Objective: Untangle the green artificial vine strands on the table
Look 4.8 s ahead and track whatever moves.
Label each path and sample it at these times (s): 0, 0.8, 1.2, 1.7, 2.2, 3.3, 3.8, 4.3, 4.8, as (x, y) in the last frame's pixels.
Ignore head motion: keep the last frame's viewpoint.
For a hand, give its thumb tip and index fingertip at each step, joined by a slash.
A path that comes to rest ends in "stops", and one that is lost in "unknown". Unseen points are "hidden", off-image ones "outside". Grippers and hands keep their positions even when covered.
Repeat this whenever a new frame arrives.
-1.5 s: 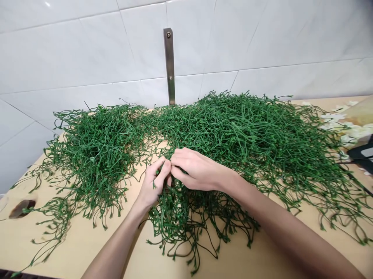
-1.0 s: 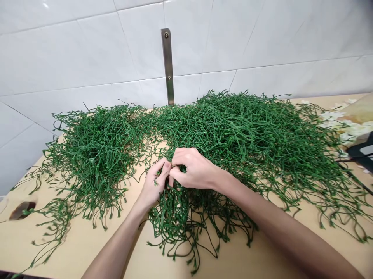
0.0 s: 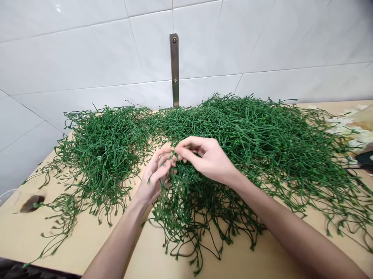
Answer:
green artificial vine strand: (171, 164) (169, 162) (168, 162) (172, 160) (173, 165) (178, 168) (178, 166) (176, 166) (171, 164)
left hand: (171, 161)/(171, 151) (169, 159)/(166, 154) (172, 161)/(168, 156) (174, 161)/(170, 156) (175, 162)/(162, 154) (182, 171)/(180, 172) (184, 170)/(178, 172) (184, 168)/(177, 172) (178, 162)/(171, 162)
right hand: (175, 152)/(174, 155) (176, 163)/(175, 151) (173, 165)/(168, 163) (176, 167)/(172, 163) (179, 174)/(165, 157) (182, 170)/(191, 177) (182, 170)/(189, 174) (183, 167)/(183, 175) (175, 165)/(177, 166)

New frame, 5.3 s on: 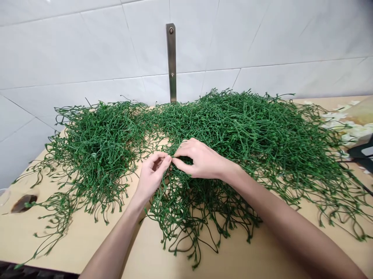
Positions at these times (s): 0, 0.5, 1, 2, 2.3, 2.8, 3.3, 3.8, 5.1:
left hand: (175, 158)/(171, 162) (177, 159)/(173, 172) (167, 152)/(169, 159) (174, 161)/(170, 159) (177, 165)/(171, 162) (180, 170)/(174, 170) (183, 170)/(174, 169) (182, 164)/(174, 167) (172, 155)/(173, 166)
right hand: (173, 160)/(179, 167) (176, 160)/(179, 169) (180, 147)/(175, 154) (172, 160)/(176, 166) (174, 161)/(184, 168) (180, 168)/(188, 171) (177, 171)/(185, 170) (176, 162)/(187, 166) (173, 157)/(178, 164)

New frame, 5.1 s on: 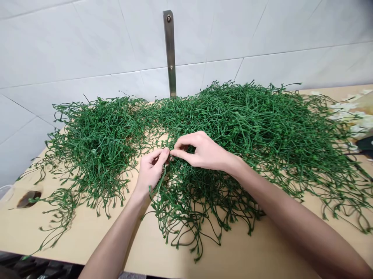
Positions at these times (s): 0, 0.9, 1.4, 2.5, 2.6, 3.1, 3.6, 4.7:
left hand: (171, 149)/(173, 160) (169, 154)/(169, 167) (166, 151)/(164, 154) (175, 159)/(171, 158) (176, 160)/(170, 159) (177, 159)/(171, 155) (174, 156)/(167, 166) (169, 147)/(168, 162)
right hand: (172, 152)/(177, 158) (180, 151)/(177, 161) (168, 158)/(169, 163) (169, 162)/(172, 164) (169, 165)/(173, 165) (173, 160)/(172, 160) (174, 158)/(180, 166) (166, 156)/(171, 160)

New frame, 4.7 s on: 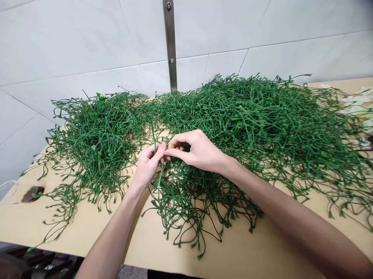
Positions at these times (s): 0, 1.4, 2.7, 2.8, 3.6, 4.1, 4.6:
green artificial vine strand: (160, 155) (167, 158) (168, 143) (172, 134) (162, 140) stops
left hand: (169, 143)/(167, 158) (178, 154)/(165, 164) (162, 143)/(169, 143) (168, 150)/(171, 145) (165, 147)/(159, 142) (169, 149)/(150, 145) (164, 145)/(160, 135)
right hand: (166, 152)/(170, 157) (175, 154)/(176, 164) (163, 146)/(173, 138) (166, 136)/(179, 131) (175, 141)/(174, 144) (178, 135)/(178, 139) (174, 142)/(174, 148)

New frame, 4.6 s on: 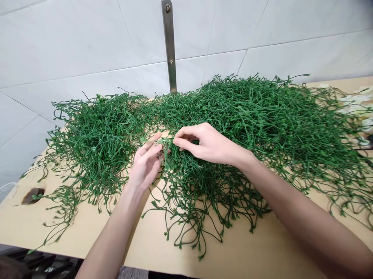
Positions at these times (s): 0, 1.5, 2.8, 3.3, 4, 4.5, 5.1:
green artificial vine strand: (163, 141) (163, 153) (163, 152) (165, 153) (166, 158) (161, 153) (162, 151)
left hand: (164, 145)/(160, 135) (175, 154)/(172, 148) (169, 145)/(166, 146) (172, 148)/(170, 151) (170, 146)/(168, 148) (166, 144)/(163, 157) (166, 144)/(165, 157)
right hand: (174, 143)/(173, 148) (174, 153)/(179, 159) (171, 149)/(172, 157) (174, 153)/(174, 159) (180, 150)/(176, 158) (166, 152)/(173, 160) (168, 149)/(171, 157)

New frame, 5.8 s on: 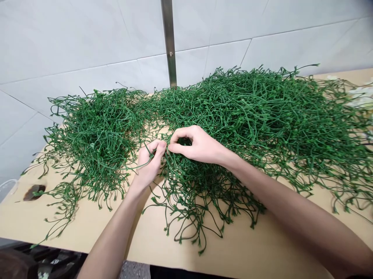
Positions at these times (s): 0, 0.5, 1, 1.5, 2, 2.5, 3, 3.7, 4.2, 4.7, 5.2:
left hand: (168, 143)/(164, 158) (174, 146)/(171, 161) (176, 146)/(169, 159) (171, 143)/(168, 155) (165, 141)/(161, 156) (171, 144)/(169, 158) (176, 149)/(170, 159) (167, 141)/(165, 148) (170, 144)/(167, 155) (172, 146)/(166, 147) (171, 152)/(170, 153)
right hand: (170, 147)/(171, 153) (173, 149)/(175, 157) (176, 151)/(182, 155) (182, 145)/(176, 154) (167, 147)/(168, 154) (172, 146)/(172, 154) (171, 148)/(179, 156) (179, 136)/(175, 143) (173, 156)/(171, 158) (172, 151)/(170, 152) (169, 153)/(174, 160)

